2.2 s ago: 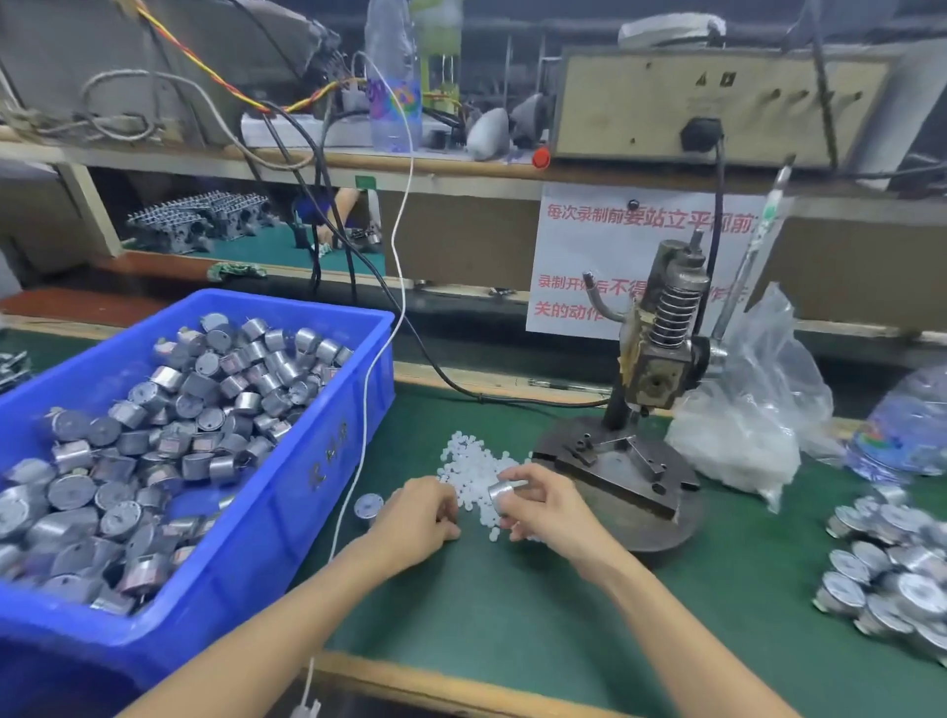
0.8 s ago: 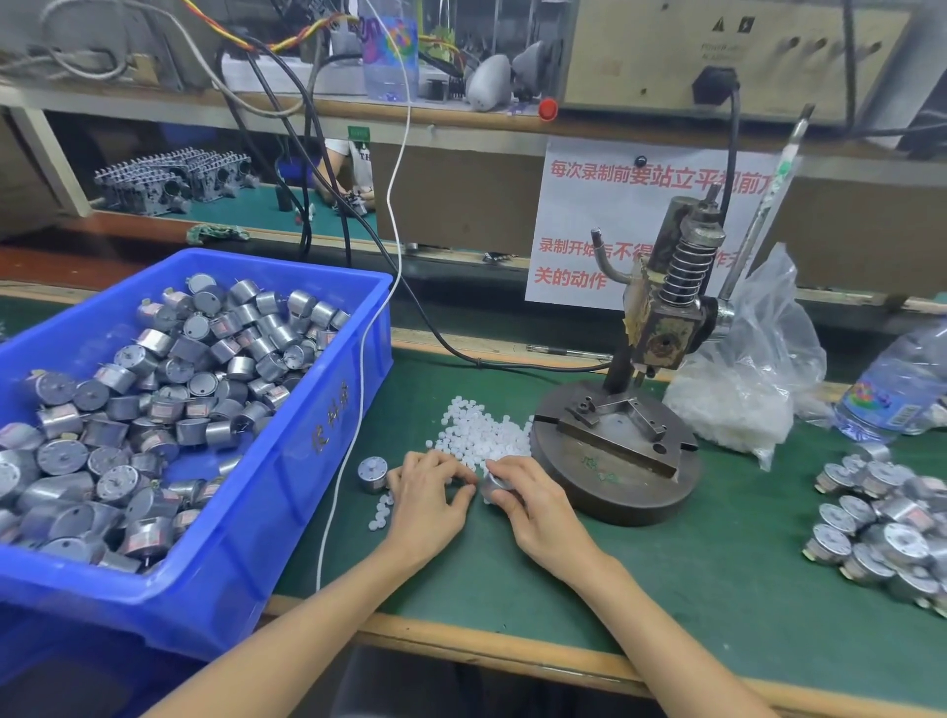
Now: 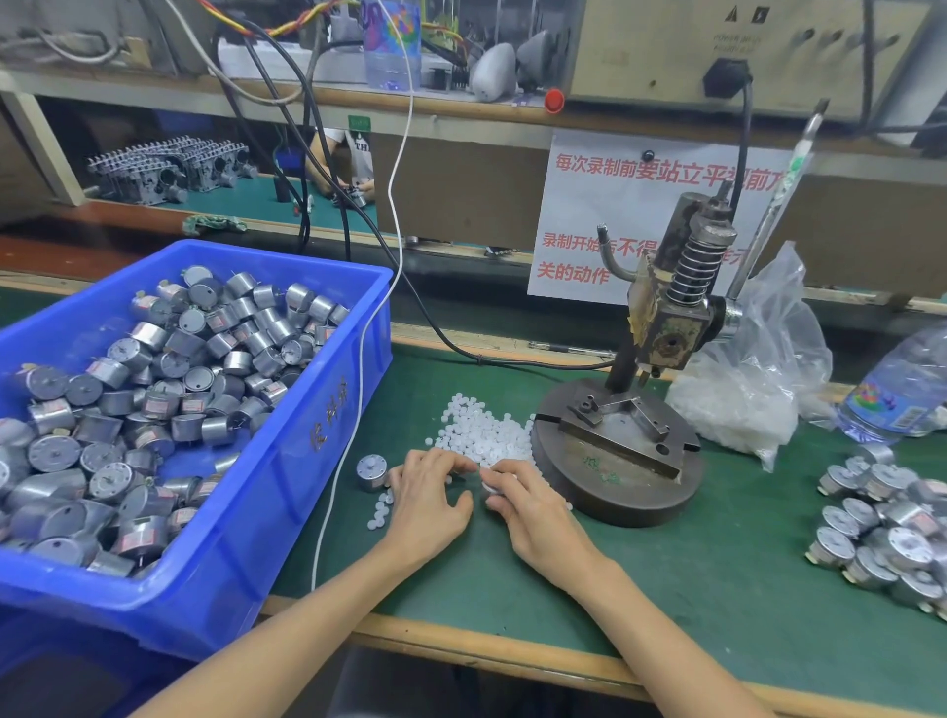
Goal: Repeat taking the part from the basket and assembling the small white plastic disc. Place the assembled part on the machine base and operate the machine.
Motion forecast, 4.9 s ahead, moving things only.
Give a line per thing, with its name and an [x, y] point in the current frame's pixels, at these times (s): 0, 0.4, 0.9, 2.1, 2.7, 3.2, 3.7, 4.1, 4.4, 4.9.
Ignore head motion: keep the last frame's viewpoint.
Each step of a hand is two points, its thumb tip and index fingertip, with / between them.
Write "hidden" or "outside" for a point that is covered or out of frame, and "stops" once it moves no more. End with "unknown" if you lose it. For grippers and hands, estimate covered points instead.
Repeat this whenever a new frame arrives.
small silver motor: [491, 486] [513, 468] [512, 475] [493, 487] [490, 490] [491, 487] [501, 478] [497, 484] [498, 483] [502, 493]
left hand: [464, 491]/[475, 471] [473, 496]/[489, 484] [495, 494]/[487, 498] [448, 483]/[464, 454] [459, 490]/[475, 476] [493, 497]/[486, 485] [490, 499]/[491, 491] [488, 500]/[490, 494] [497, 499]/[493, 494] [501, 507]/[500, 503]
right hand: [494, 493]/[484, 470] [520, 467]/[516, 447] [514, 474]/[509, 451] [498, 486]/[487, 464] [497, 491]/[485, 467] [500, 486]/[488, 464] [510, 474]/[501, 455] [505, 481]/[493, 461] [507, 481]/[496, 458] [512, 487]/[498, 468]

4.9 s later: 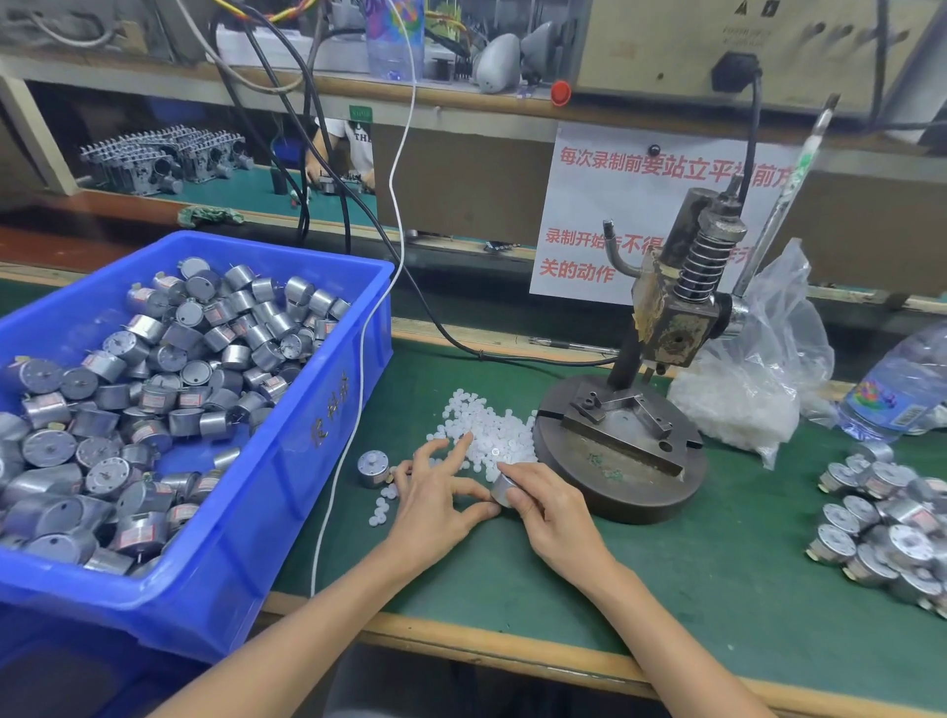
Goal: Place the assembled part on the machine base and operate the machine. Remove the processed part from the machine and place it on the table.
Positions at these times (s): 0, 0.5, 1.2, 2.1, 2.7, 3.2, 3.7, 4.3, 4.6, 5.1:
small silver motor: [505, 490] [505, 490] [502, 487] [603, 428] [631, 409] [631, 409] [629, 409] [928, 479] outside hidden
metal press lever: [786, 197] [786, 197] [786, 197] [786, 197] [786, 197] [902, 286] [817, 186] [801, 193] stops
small white plastic disc: hidden hidden hidden [603, 422] [632, 403] [633, 404] [631, 404] [931, 474] outside hidden
left hand: [503, 503]/[503, 499] [502, 502]/[506, 496] [459, 488]/[475, 457] [612, 436]/[604, 414] [642, 413]/[630, 391] [638, 416]/[629, 396] [641, 413]/[626, 388] outside/[927, 459] outside outside
right hand: [515, 484]/[500, 465] [513, 485]/[501, 465] [502, 505]/[493, 474] [621, 414]/[602, 421] [834, 238]/[830, 215] [903, 255]/[881, 282] [803, 210]/[805, 176] outside/[941, 462] outside outside

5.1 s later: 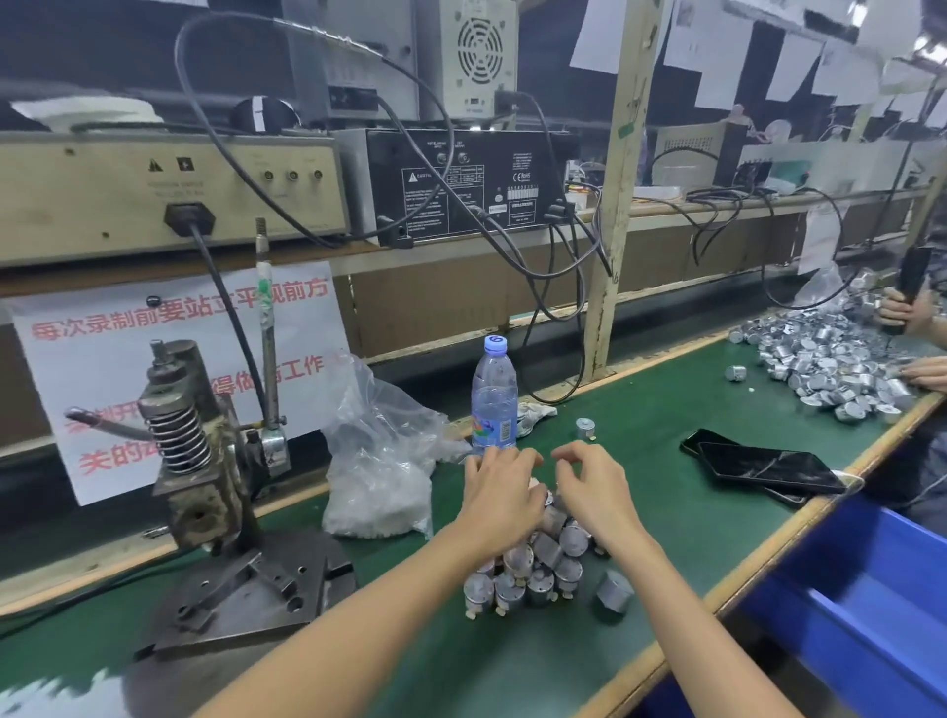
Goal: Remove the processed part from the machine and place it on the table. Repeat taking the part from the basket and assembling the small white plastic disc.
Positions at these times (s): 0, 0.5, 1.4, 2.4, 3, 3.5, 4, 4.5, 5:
left hand: [542, 472]/[540, 448] [309, 391]/[325, 340] outside outside outside outside outside outside outside
right hand: [563, 461]/[550, 452] [337, 393]/[322, 362] outside outside outside outside outside outside outside

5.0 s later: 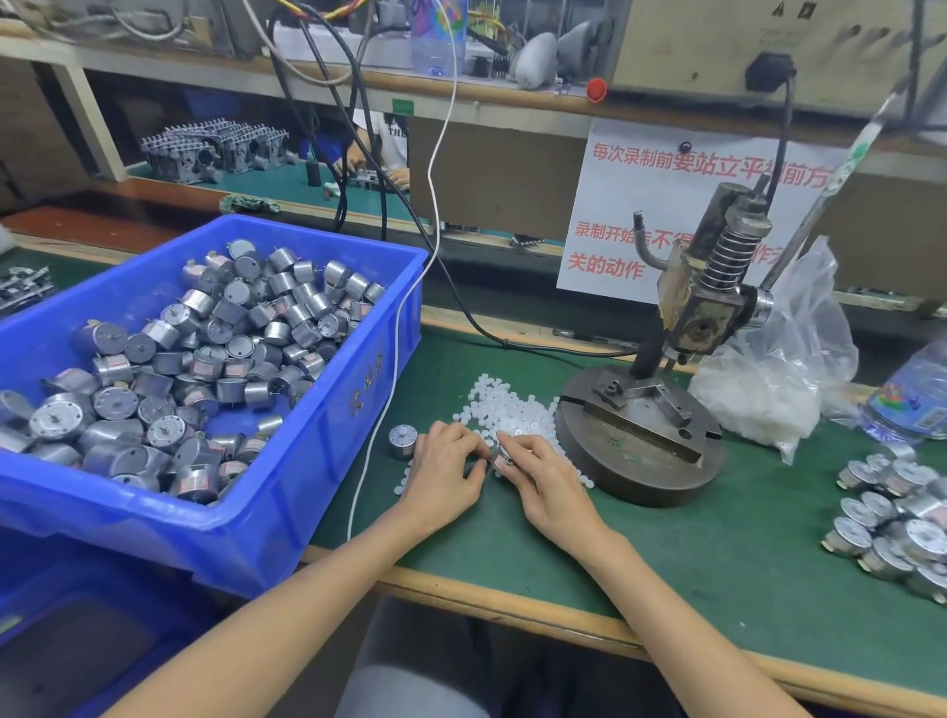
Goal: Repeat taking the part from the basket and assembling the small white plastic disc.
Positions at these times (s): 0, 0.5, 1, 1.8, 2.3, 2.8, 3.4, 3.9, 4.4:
small silver motor: [502, 457] [500, 465] [558, 435] [650, 396] [652, 398] [650, 399] outside outside hidden
metal press lever: [829, 189] [829, 189] [829, 189] [829, 189] [894, 276] [843, 199] [816, 198] stops
small white plastic disc: hidden hidden hidden [651, 393] [653, 393] [652, 393] outside hidden hidden
left hand: [482, 455]/[487, 454] [478, 459]/[489, 434] [568, 449]/[560, 420] [663, 405]/[648, 370] [664, 402]/[646, 375] [663, 402]/[650, 377] outside/[946, 447] outside [931, 379]/outside
right hand: [503, 462]/[493, 432] [504, 481]/[485, 449] [567, 440]/[567, 421] [810, 311]/[805, 281] [861, 246]/[850, 297] [817, 241]/[837, 205] outside outside outside

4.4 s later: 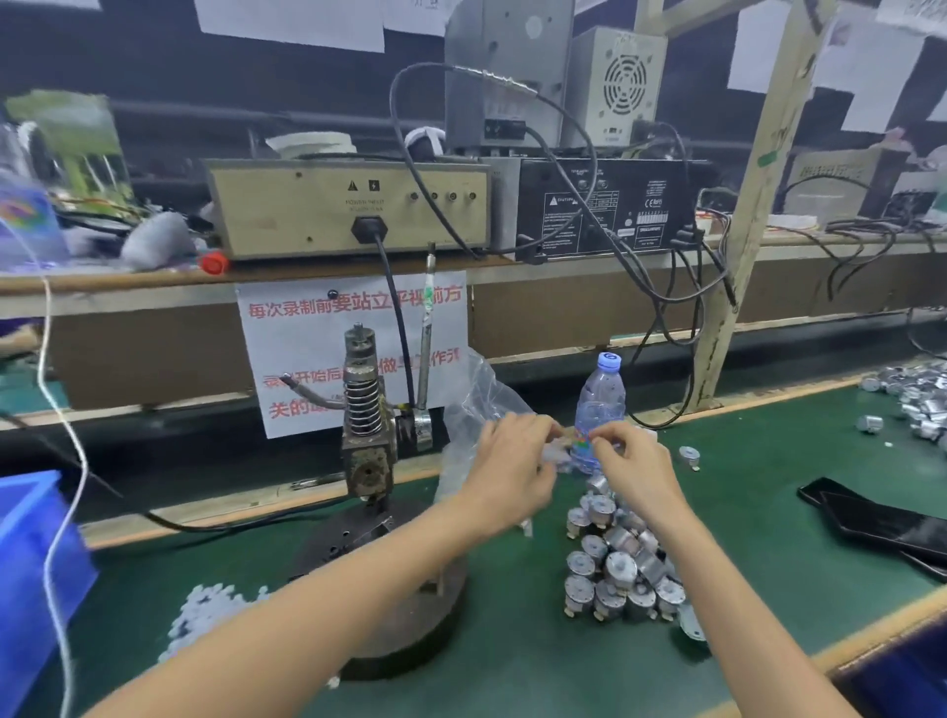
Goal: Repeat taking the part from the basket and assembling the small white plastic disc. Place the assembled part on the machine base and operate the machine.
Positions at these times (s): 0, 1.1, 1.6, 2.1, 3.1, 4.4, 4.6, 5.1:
small silver motor: hidden hidden outside outside [260, 678] [236, 716] outside outside
small white plastic disc: hidden hidden hidden hidden hidden outside outside [267, 678]
left hand: [552, 448]/[561, 427] outside outside outside [247, 689]/[232, 696] outside/[206, 699] outside/[210, 709] outside
right hand: [597, 438]/[582, 439] outside outside outside [254, 678]/[247, 656] outside/[224, 712] outside/[214, 717] outside

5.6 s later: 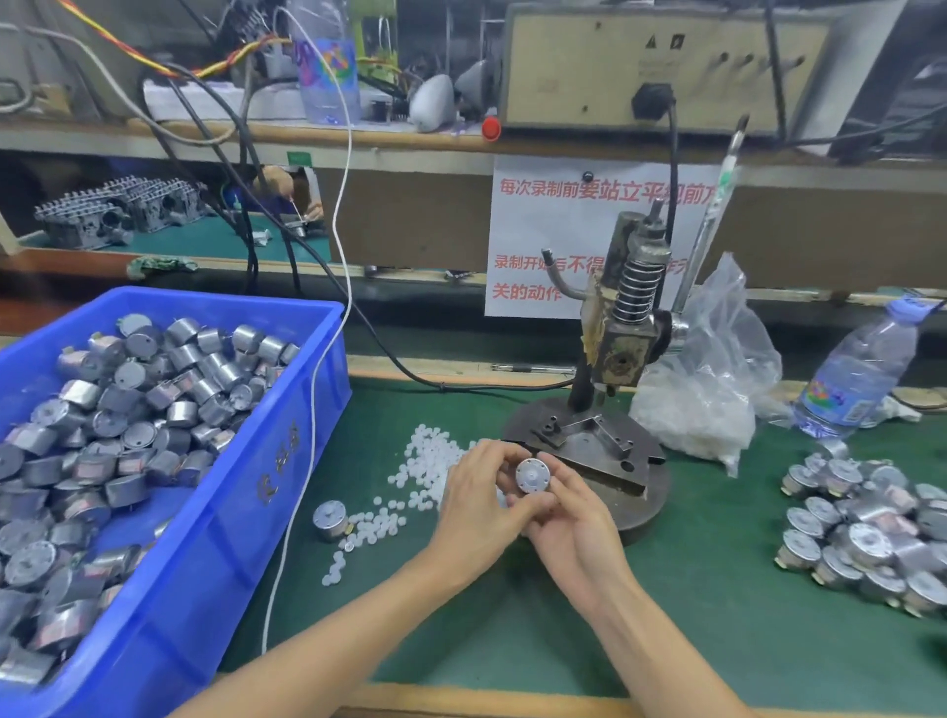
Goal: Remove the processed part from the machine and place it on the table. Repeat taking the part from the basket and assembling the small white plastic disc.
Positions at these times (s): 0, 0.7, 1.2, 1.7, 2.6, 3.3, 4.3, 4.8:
small silver motor: [531, 477] [591, 428] [592, 430] [592, 430] [792, 485] [856, 481] hidden hidden
metal press lever: [710, 215] [710, 215] [791, 269] [789, 305] [713, 218] [713, 218] [713, 218] hidden
small white plastic disc: [533, 474] [591, 425] [592, 425] [591, 425] [792, 483] hidden hidden hidden
left hand: [553, 491]/[538, 461] [600, 432]/[585, 400] [607, 431]/[589, 415] [604, 429]/[586, 410] [798, 488]/[787, 460] [869, 498]/[861, 464] [489, 340]/[486, 246] [160, 405]/[157, 335]
right hand: [539, 476]/[531, 456] [734, 346]/[725, 317] [778, 234]/[778, 268] [785, 277]/[774, 295] [889, 439]/[863, 423] [888, 477]/[867, 463] [497, 290]/[474, 278] [162, 368]/[150, 352]

